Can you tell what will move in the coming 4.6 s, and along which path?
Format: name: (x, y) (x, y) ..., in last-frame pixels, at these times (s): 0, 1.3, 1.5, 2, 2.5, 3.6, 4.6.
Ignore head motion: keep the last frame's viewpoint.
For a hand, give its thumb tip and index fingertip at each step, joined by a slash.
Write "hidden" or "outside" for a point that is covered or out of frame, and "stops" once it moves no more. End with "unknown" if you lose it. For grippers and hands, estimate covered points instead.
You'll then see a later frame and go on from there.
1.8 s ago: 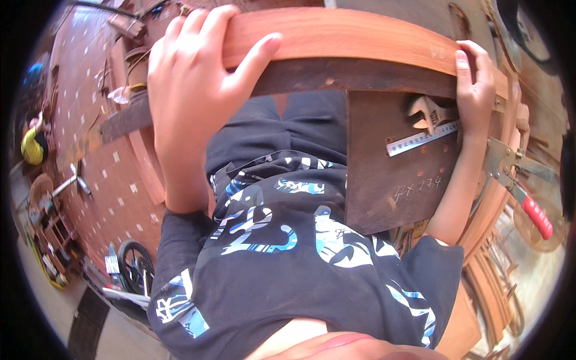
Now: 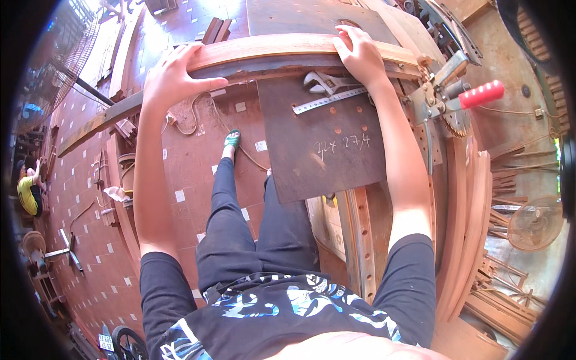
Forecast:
curved reddish wooden plank: (292, 45) (278, 32) (278, 33) (271, 34) (271, 34) (274, 38) (262, 28)
dark sliding saw table with long fence: (324, 130) (325, 108) (326, 112) (328, 113) (323, 112) (321, 88) (321, 99)
left hand: (222, 84)/(197, 45) (222, 67)/(199, 34) (224, 71)/(198, 39) (221, 76)/(189, 44) (216, 79)/(185, 43) (221, 80)/(195, 44) (170, 29)/(168, 51)
right hand: (337, 40)/(340, 29) (337, 24)/(339, 18) (336, 28)/(338, 22) (330, 30)/(332, 24) (327, 31)/(328, 25) (340, 29)/(341, 28) (337, 21)/(338, 19)

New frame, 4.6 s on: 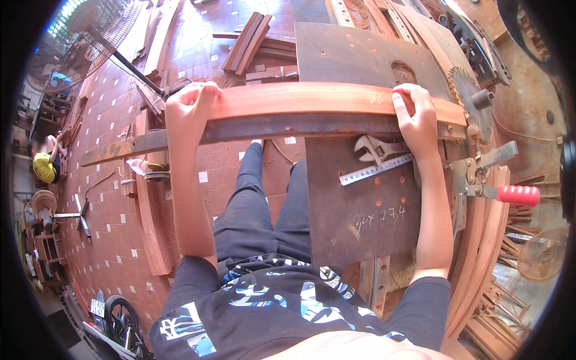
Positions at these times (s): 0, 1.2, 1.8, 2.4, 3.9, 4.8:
curved reddish wooden plank: (320, 97) (339, 79) (336, 79) (334, 86) (326, 105) (324, 104)
dark sliding saw table with long fence: (364, 196) (361, 173) (357, 168) (358, 179) (373, 210) (372, 232)
left hand: (215, 81)/(212, 100) (228, 54)/(213, 75) (227, 52)/(209, 78) (224, 58)/(201, 90) (265, 74)/(306, 119) (284, 111)/(312, 150)
right hand: (397, 96)/(398, 91) (394, 83)/(393, 75) (392, 83)/(391, 76) (389, 89)/(390, 81) (398, 102)/(398, 93) (400, 98)/(400, 89)

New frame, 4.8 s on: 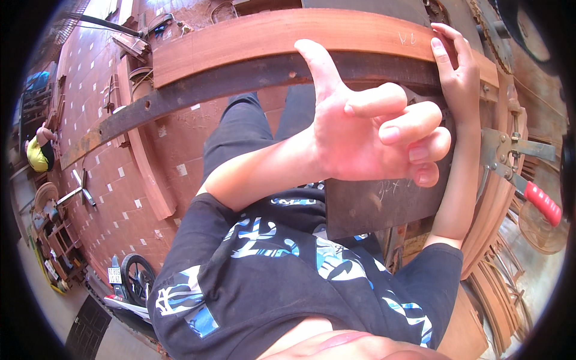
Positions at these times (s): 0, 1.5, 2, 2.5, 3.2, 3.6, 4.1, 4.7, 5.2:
curved reddish wooden plank: (333, 30) outside outside outside outside outside outside outside outside
dark sliding saw table with long fence: (387, 187) (381, 41) (378, 22) (377, 16) (384, 24) (390, 31) (393, 33) (404, 39) (415, 37)
right hand: (435, 40)/(434, 27) outside outside outside outside outside outside outside outside

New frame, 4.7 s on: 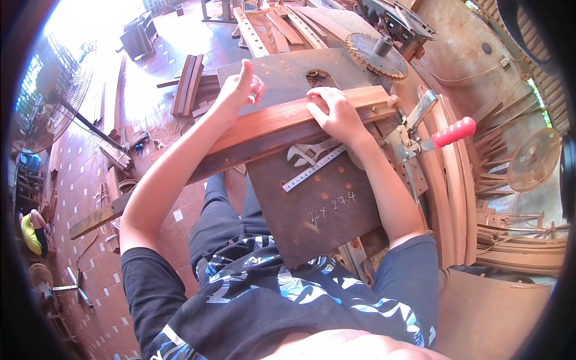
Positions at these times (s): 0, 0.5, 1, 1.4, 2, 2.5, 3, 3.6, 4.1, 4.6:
curved reddish wooden plank: (275, 119) (277, 121) (276, 116) (276, 112) (279, 95) (250, 94) (252, 88) (286, 171) (315, 247) (318, 261)
dark sliding saw table with long fence: (315, 195) (321, 196) (324, 193) (325, 190) (322, 175) (317, 164) (319, 144) (338, 244) (353, 307) (351, 318)
left hand: (241, 55)/(246, 93) (268, 66)/(252, 96) (265, 63)/(251, 90) (259, 56)/(247, 82) (233, 38)/(226, 59) (210, 45)/(209, 47) (198, 116)/(169, 110) (200, 207)/(170, 194) (251, 279)/(220, 267) (263, 287)/(238, 277)
right hand: (311, 107)/(312, 96) (317, 105)/(318, 96) (322, 101)/(323, 91) (323, 96)/(323, 87) (323, 86)/(323, 75) (318, 76)/(317, 66) (328, 62)/(325, 54) (348, 143)/(347, 127) (376, 211)/(377, 199) (386, 223)/(384, 212)

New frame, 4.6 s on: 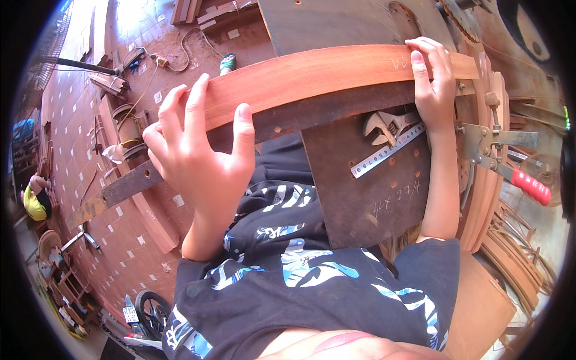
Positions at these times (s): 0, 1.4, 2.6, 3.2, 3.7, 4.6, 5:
curved reddish wooden plank: (328, 71) outside outside outside outside (333, 12) (343, 16)
dark sliding saw table with long fence: (378, 187) (352, 77) (318, 1) outside (349, 61) (383, 138) (388, 142)
left hand: (241, 110)/(206, 81) outside outside outside outside (191, 51)/(175, 44) (203, 61)/(164, 45)
right hand: (414, 52)/(409, 44) outside outside outside outside (403, 14)/(400, 5) (416, 61)/(418, 20)

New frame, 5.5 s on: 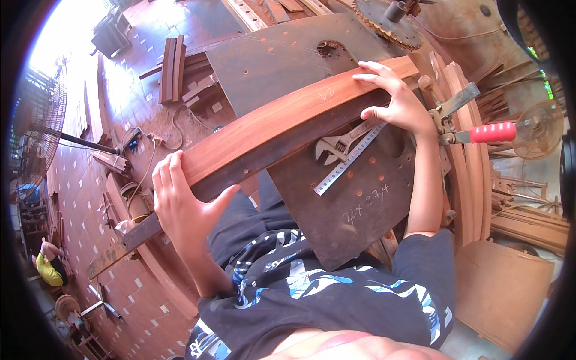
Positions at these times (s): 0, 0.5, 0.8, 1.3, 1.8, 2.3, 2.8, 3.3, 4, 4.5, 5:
curved reddish wooden plank: (297, 106) (289, 96) (282, 96) (279, 93) (247, 46) (232, 19) (233, 20) (192, 76) (304, 131) (320, 166) (320, 160)
dark sliding saw table with long fence: (349, 192) (346, 180) (342, 179) (342, 175) (314, 117) (285, 79) (276, 79) (304, 116) (359, 214) (367, 246) (367, 239)
left hand: (230, 184)/(179, 152) (229, 164)/(176, 142) (226, 162)/(169, 137) (228, 157)/(180, 125) (202, 98)/(158, 75) (187, 65)/(147, 48) (182, 63)/(140, 52) (197, 102)/(151, 78) (249, 199)/(186, 175) (263, 235)/(222, 214) (257, 226)/(215, 234)
right hand: (367, 117)/(356, 78) (358, 102)/(354, 59) (357, 100)/(350, 60) (358, 93)/(347, 60) (312, 25)/(313, 16) (280, 1)/outside (271, 1)/outside (299, 25)/(304, 16) (352, 107)/(356, 82) (374, 134)/(377, 109) (384, 144)/(371, 110)

